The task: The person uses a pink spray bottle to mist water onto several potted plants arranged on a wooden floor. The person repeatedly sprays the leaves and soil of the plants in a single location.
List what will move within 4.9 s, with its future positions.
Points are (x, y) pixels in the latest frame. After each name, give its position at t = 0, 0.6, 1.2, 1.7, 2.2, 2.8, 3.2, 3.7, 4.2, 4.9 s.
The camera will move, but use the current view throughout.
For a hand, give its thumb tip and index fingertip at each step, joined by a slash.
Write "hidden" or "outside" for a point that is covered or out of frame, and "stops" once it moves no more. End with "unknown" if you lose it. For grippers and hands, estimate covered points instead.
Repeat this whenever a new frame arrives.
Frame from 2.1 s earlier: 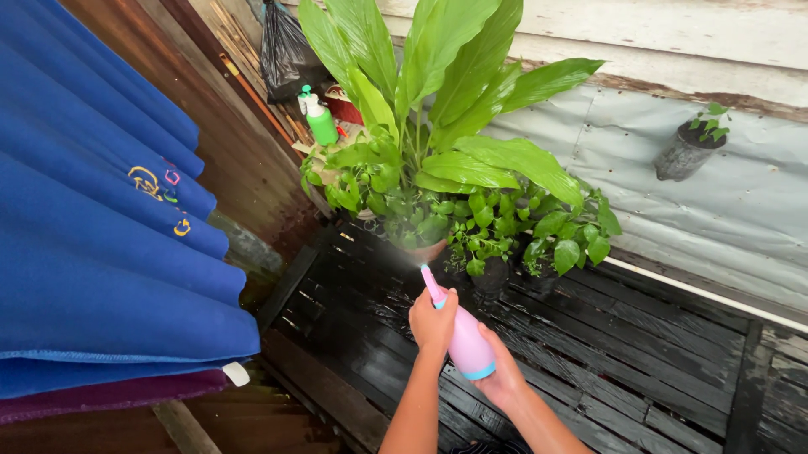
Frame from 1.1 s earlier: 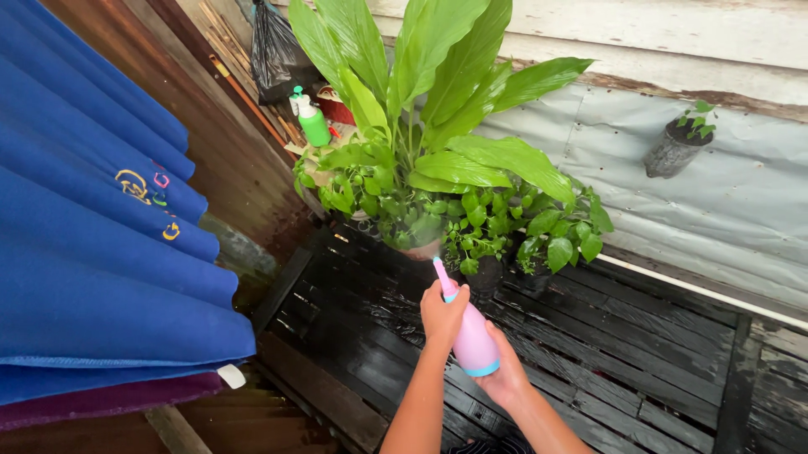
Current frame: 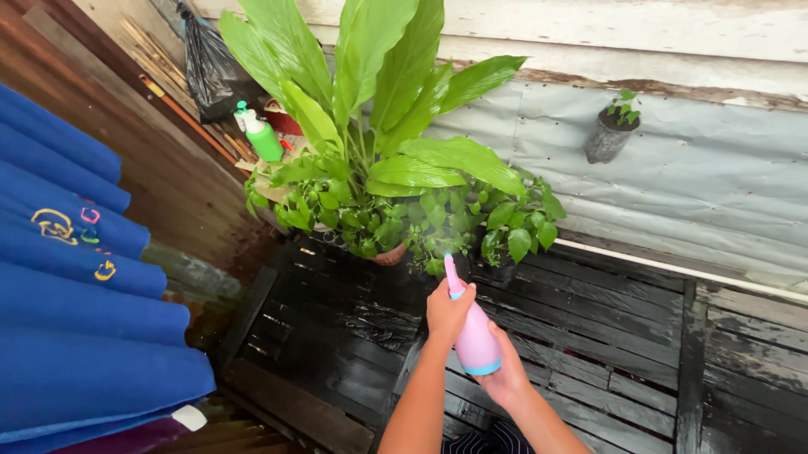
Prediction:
pink spray bottle: (473, 333) (486, 331) (501, 330) (514, 332) (529, 341) (547, 341) (549, 342) (566, 336) (589, 333) (536, 342)
left hand: (472, 287)/(467, 291) (483, 283)/(474, 294) (503, 282)/(497, 285) (519, 283)/(510, 287) (538, 293)/(525, 302) (560, 297)/(549, 290) (560, 296)/(551, 297) (581, 292)/(570, 291) (618, 292)/(602, 279) (545, 295)/(532, 296)
right hand: (490, 324)/(476, 325) (503, 321)/(489, 323) (519, 320)/(502, 321) (532, 323)/(519, 324) (558, 340)/(536, 344) (577, 344)/(555, 344) (574, 342)/(551, 339) (588, 336)/(566, 326) (610, 330)/(584, 318) (566, 339)/(539, 340)

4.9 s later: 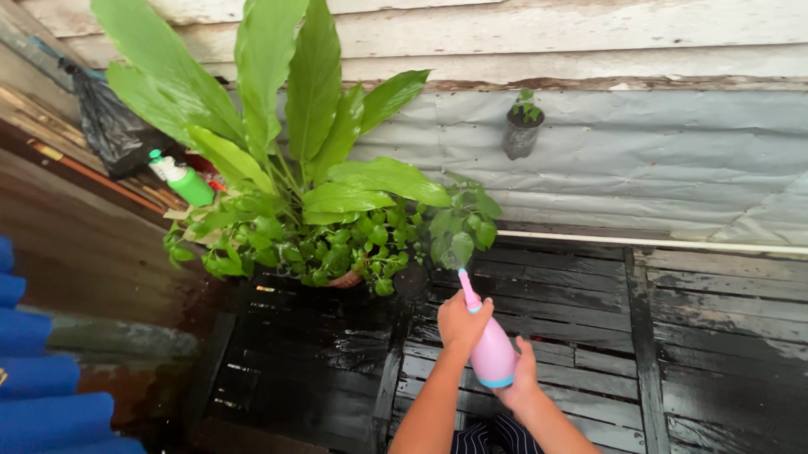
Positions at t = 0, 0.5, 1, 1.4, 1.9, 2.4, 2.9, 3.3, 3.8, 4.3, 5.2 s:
pink spray bottle: (490, 347) (462, 360) (444, 368) (431, 371) (421, 375) (404, 379) (406, 362) (419, 362) (421, 369) (415, 372) (408, 374)
left hand: (488, 300)/(478, 302) (445, 316)/(442, 319) (422, 327)/(417, 331) (409, 333)/(399, 334) (398, 337)/(389, 335) (379, 330)/(376, 343) (416, 349)/(372, 323) (418, 378)/(411, 358) (420, 384)/(417, 373) (424, 387)/(412, 371) (419, 390)/(406, 373)
right hand: (517, 337)/(494, 343) (488, 342)/(474, 352) (466, 345)/(453, 356) (452, 348)/(438, 359) (442, 353)/(430, 365) (402, 404)/(391, 347) (383, 353)/(383, 323) (392, 329)/(398, 327) (390, 337)/(397, 337) (385, 340)/(394, 342) (378, 339)/(375, 321)

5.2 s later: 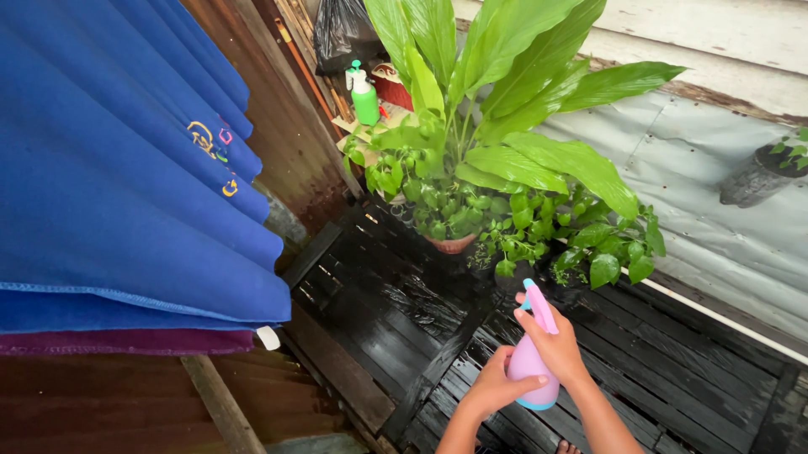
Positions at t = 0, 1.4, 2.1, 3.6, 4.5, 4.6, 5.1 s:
pink spray bottle: (534, 359) (544, 364) stops
left hand: (544, 379)/(523, 357) (552, 383)/(530, 361) (552, 383)/(532, 359) (556, 382)/(537, 358) (559, 387)/(542, 364) (558, 386)/(540, 362) (556, 384)/(538, 358)
right hand: (520, 313)/(519, 296) (550, 303)/(541, 315) (540, 301)/(531, 309) (538, 304)/(535, 307) (535, 306)/(551, 331) (531, 309)/(530, 314) (539, 306)/(540, 315)

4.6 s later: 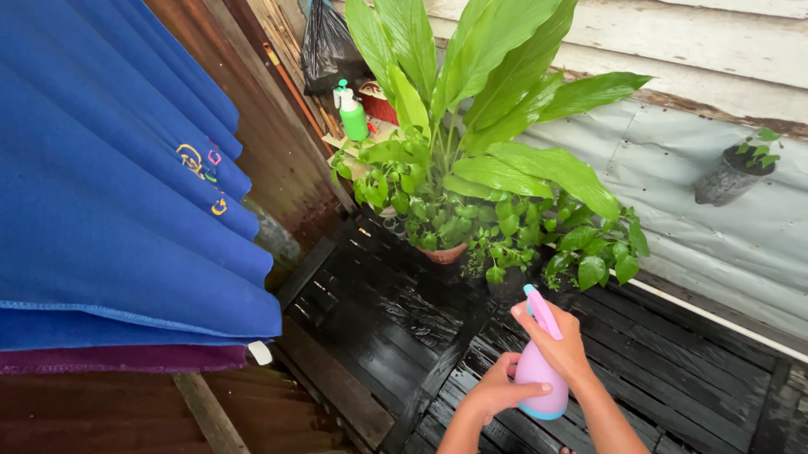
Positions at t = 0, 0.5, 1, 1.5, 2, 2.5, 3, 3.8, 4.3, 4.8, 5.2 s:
pink spray bottle: (539, 367) (537, 364) (532, 355) (511, 336) (491, 338) (472, 284) (455, 238) (415, 204) (424, 259) (436, 284) (460, 306)
left hand: (547, 386)/(530, 364) (545, 384)/(528, 360) (541, 378)/(524, 347) (517, 357)/(503, 326) (497, 354)/(485, 331) (479, 297)/(469, 280) (466, 253)/(453, 238) (418, 216)/(420, 204) (424, 266)/(426, 262) (439, 290)/(435, 291) (463, 313)/(456, 313)
right hand: (516, 311)/(516, 317) (524, 308)/(526, 317) (514, 305)/(513, 300) (489, 283)/(489, 284) (462, 283)/(466, 288) (452, 232)/(458, 243) (440, 192)/(438, 182) (416, 154)/(427, 172) (436, 210)/(434, 227) (441, 233)/(444, 244) (467, 254)/(463, 271)

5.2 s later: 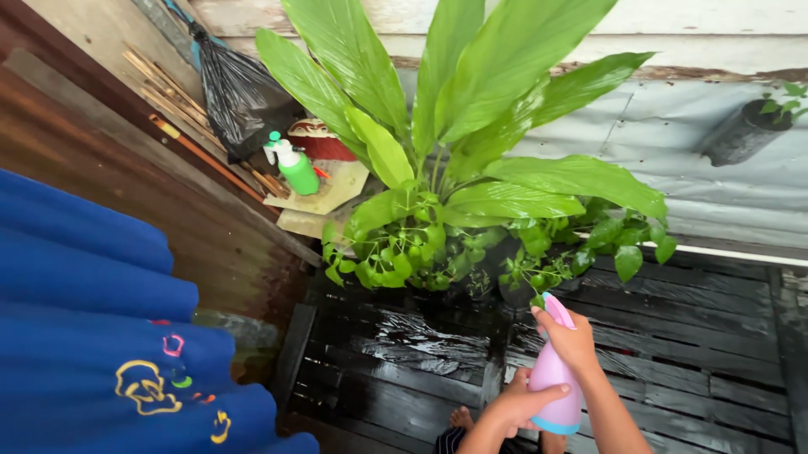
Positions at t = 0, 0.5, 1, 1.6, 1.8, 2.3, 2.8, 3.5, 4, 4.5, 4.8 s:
pink spray bottle: (554, 376) (578, 398) (608, 426) (609, 427) (611, 430) (615, 436) (613, 432) (618, 433) (617, 428) stops
left hand: (567, 386)/(541, 377) (591, 409)/(567, 400) (622, 442)/(591, 424) (620, 447)/(586, 425) (623, 451)/(591, 430) (628, 453)/(598, 433) (625, 452)/(593, 430) outside/(601, 433) (626, 447)/(598, 424) stops
right hand: (536, 310)/(540, 332) (571, 328)/(573, 345) (601, 354)/(600, 375) (605, 359)/(599, 371) (606, 363)/(612, 388) (606, 366)/(617, 391) (614, 366)/(610, 382) (626, 364)/(616, 385) (619, 359)/(611, 376) (612, 357)/(610, 376) (615, 356)/(616, 382)

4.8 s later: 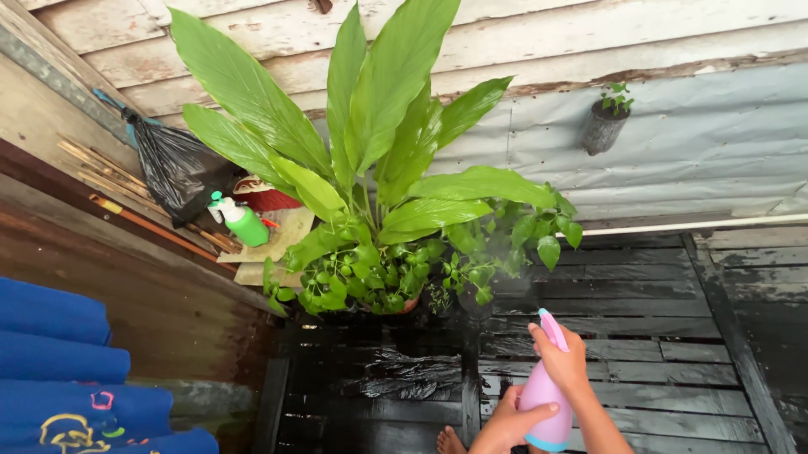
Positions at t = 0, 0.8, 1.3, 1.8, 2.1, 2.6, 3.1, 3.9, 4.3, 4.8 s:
pink spray bottle: (547, 390) (548, 392) (549, 393) (553, 391) (560, 389) (563, 391) (565, 391) (563, 393) (560, 389) (557, 388)
left hand: (554, 404)/(535, 393) (557, 406)/(539, 399) (559, 406)/(539, 397) (561, 405)/(541, 390) (565, 406)/(545, 394) (569, 406)/(548, 392) (572, 405)/(550, 394) (569, 405)/(549, 395) (567, 404)/(547, 392) (565, 400)/(544, 390)
right hand: (533, 327)/(539, 350) (532, 329)/(531, 348) (534, 332)/(535, 349) (543, 329)/(541, 346) (559, 331)/(553, 339) (564, 330)/(557, 342) (566, 327)/(559, 340) (559, 328)/(562, 353) (554, 325)/(552, 344) (548, 326)/(550, 345)

